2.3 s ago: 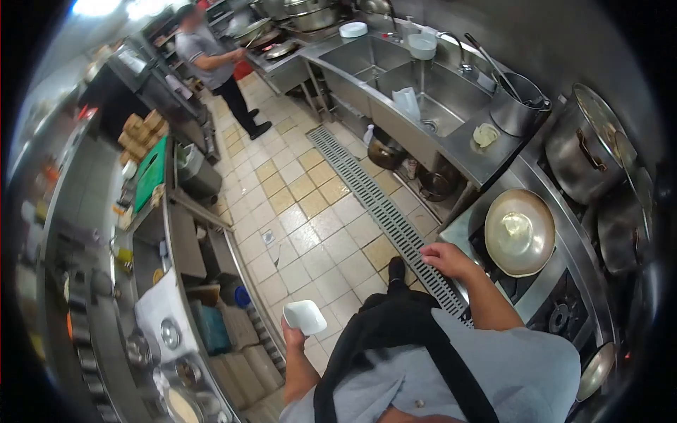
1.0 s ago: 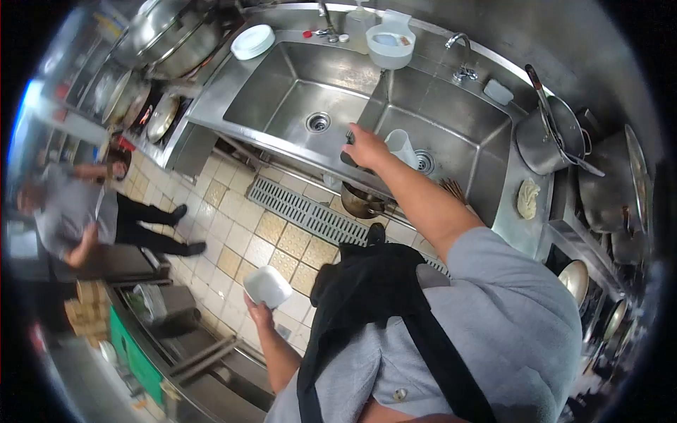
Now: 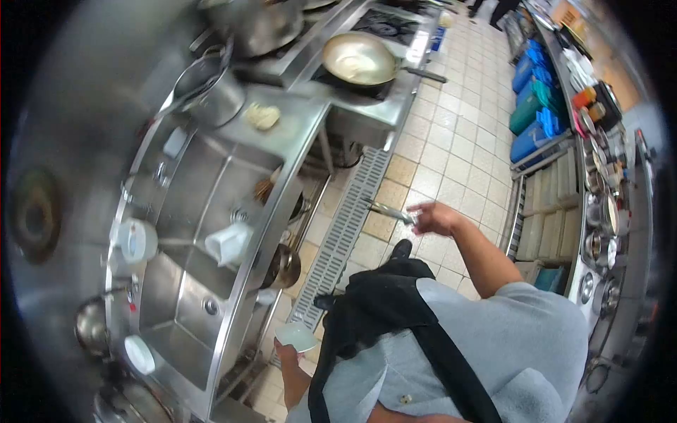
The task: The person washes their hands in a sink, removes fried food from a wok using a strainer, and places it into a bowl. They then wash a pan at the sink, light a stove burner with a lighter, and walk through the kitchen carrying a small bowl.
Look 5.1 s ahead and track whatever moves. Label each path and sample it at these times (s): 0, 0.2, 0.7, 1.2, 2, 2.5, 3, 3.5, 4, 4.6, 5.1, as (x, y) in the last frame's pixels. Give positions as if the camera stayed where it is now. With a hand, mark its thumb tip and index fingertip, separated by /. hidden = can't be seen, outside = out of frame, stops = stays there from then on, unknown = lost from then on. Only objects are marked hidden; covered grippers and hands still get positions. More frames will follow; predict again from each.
small white square bowl: (295, 337) (328, 281) (443, 162) (490, 109) (476, 45) (459, 1) outside outside stops
metal tongs: (390, 213) (455, 210) (523, 170) (529, 207) (535, 79) (504, 16) outside outside outside outside outside
left hand: (291, 343)/(280, 331) (319, 290)/(312, 270) (429, 165)/(429, 145) (483, 104)/(480, 97) (473, 44)/(464, 41) (458, 2)/(449, 0) outside outside stops
right hand: (418, 223)/(409, 211) (463, 235)/(457, 227) (516, 189)/(515, 196) (569, 251)/(568, 256) (538, 90)/(537, 92) (511, 25)/(510, 24) outside outside outside outside outside

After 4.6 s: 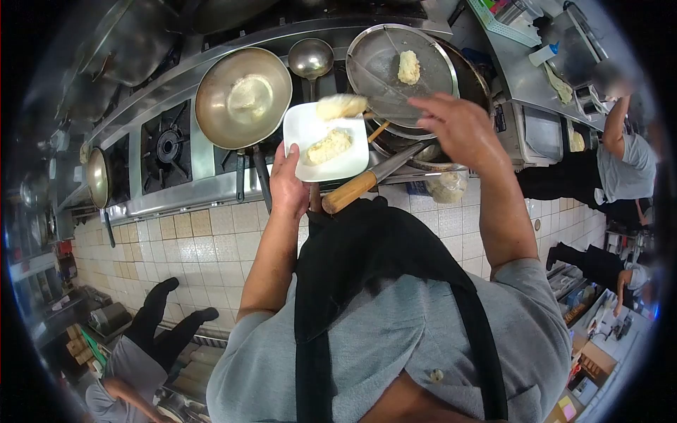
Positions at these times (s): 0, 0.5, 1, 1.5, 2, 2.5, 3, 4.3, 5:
small white square bowl: (326, 141) (322, 141) (324, 146) (298, 156) (306, 184) (432, 261) (499, 337) (568, 341) (559, 354)
metal tongs: (394, 112) (431, 83) (356, 141) (513, 120) hidden hidden hidden hidden hidden
pale fried roll: (328, 147) (317, 137) hidden hidden hidden hidden hidden hidden hidden
pale fried roll: (341, 107) (329, 155) (333, 163) (302, 171) (380, 238) (440, 291) (478, 325) (563, 340) (556, 354)
pale fried roll: (408, 68) (406, 65) (314, 146) (290, 157) (293, 180) (406, 232) (491, 320) (569, 338) (561, 354)
left hand: (293, 147)/(297, 135) (289, 147)/(295, 138) (288, 146)/(297, 135) (259, 162)/(268, 150) (272, 181)/(283, 170) (407, 237)/(412, 228) (497, 321)/(500, 316) (567, 334)/(567, 332) (564, 346)/(562, 344)
right hand: (429, 118)/(422, 99) (451, 103)/(454, 97) (405, 142)/(391, 120) (526, 137)/(532, 132) (492, 163)/(496, 155) (439, 291)/(442, 273) (488, 350)/(492, 341) (483, 363)/(479, 361) (490, 316)/(484, 314)

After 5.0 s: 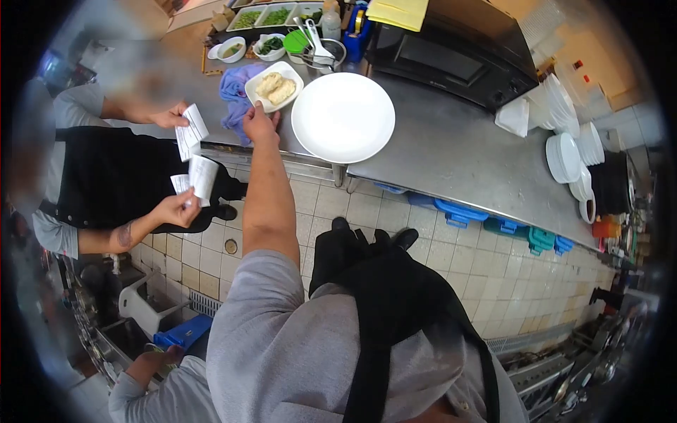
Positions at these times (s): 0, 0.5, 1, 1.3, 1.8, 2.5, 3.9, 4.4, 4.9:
white paper order slip: (203, 178) (242, 199) (456, 284) (520, 314) (550, 329) (600, 285) hidden hidden hidden
left hand: (259, 104)/(258, 108) (256, 207)/(266, 188) (461, 296)/(462, 290) (531, 317)/(526, 316) (565, 318)/(565, 315) (600, 281)/(601, 278) unknown
right hand: (448, 303)/(448, 301) (450, 317)/(448, 313) (500, 335)/(504, 325) (529, 327)/(529, 318) (553, 338)/(551, 337) (550, 333)/(547, 333) (560, 319)/(559, 319) (570, 312)/(569, 313) (565, 327)/(562, 328)

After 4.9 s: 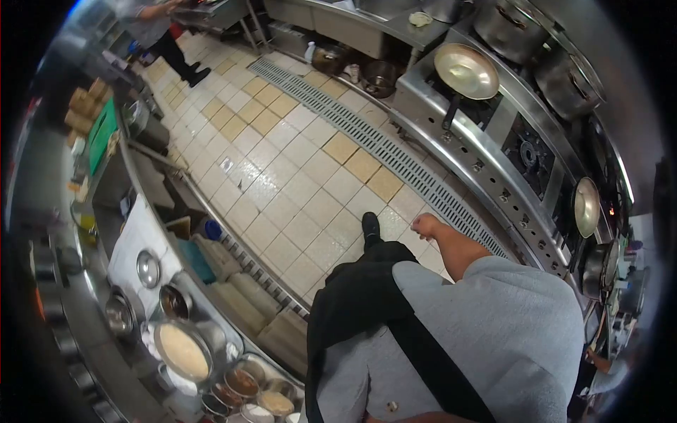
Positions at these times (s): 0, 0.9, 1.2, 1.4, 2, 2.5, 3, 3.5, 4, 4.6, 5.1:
frying pan with black handle: (467, 71) (441, 42) (398, 3) outside outside outside stops
left hand: (132, 421)/outside (272, 83)/(270, 85) (333, 26)/(337, 28) (362, 9)/(366, 14) outside outside outside outside outside outside outside
right hand: (412, 231)/(415, 231) (412, 67)/(415, 73) (386, 23)/(381, 30) (373, 5)/(368, 13) outside outside outside (387, 6)/(388, 8) (388, 2)/(389, 4) outside outside

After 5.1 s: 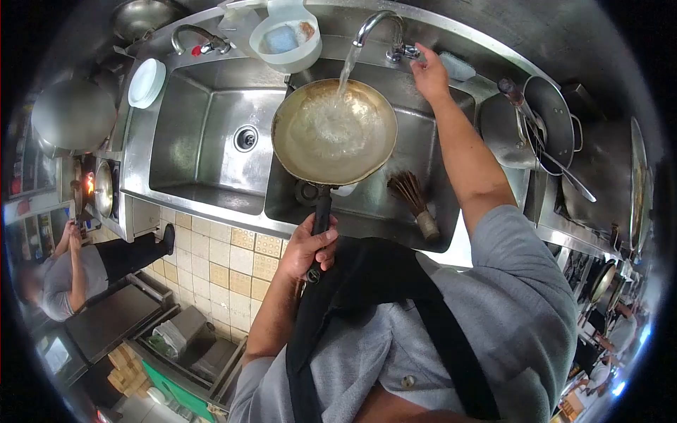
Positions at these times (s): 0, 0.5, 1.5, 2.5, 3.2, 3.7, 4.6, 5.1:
frying pan with black handle: (334, 132) (335, 117) (343, 120) (411, 182) (527, 310) (565, 309) (577, 290) (577, 290)
left hand: (335, 233)/(334, 223) (333, 234)/(332, 219) (341, 237)/(339, 222) (333, 271)/(335, 256) (475, 349)/(479, 343) (538, 336)/(539, 334) (561, 320)/(555, 320) (527, 334)/(519, 331)
right hand: (413, 62)/(418, 46) (412, 61)/(416, 45) (409, 59)/(413, 44) (458, 269)/(452, 268) (395, 385)/(392, 383) (408, 391)/(405, 389) (446, 416)/(443, 415) outside

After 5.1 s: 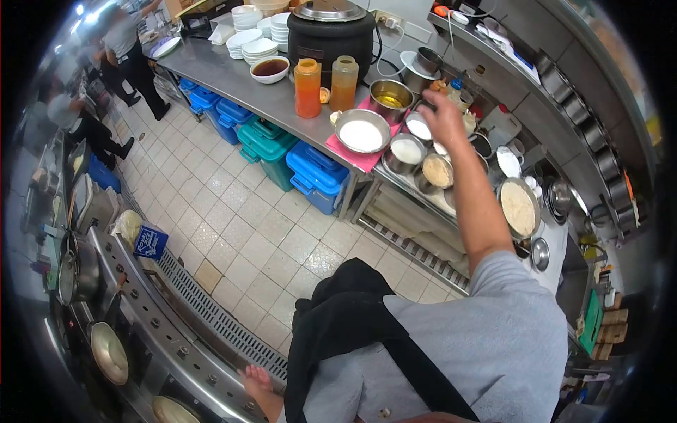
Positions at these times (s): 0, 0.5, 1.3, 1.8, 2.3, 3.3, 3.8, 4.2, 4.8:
orange long-nosed lighter: (441, 12) (437, 8) (269, 104) (135, 276) (146, 357) (162, 367) (174, 210) (318, 59) (438, 5)
left hand: (236, 372)/(247, 365) (288, 351)/(296, 347) (246, 356)/(252, 357) (205, 371)/(214, 373) (209, 373)/(212, 371) (212, 376)/(216, 376) (214, 370)/(227, 368) (235, 336)/(242, 338) (266, 280)/(263, 284)
right hand: (421, 110)/(427, 94) (436, 21)/(442, 5) (276, 53)/(266, 43) (156, 252)/(156, 249) (159, 340)/(161, 340) (173, 354)/(172, 354) (200, 214)/(199, 200) (332, 72)/(347, 62) (436, 12)/(439, 11)

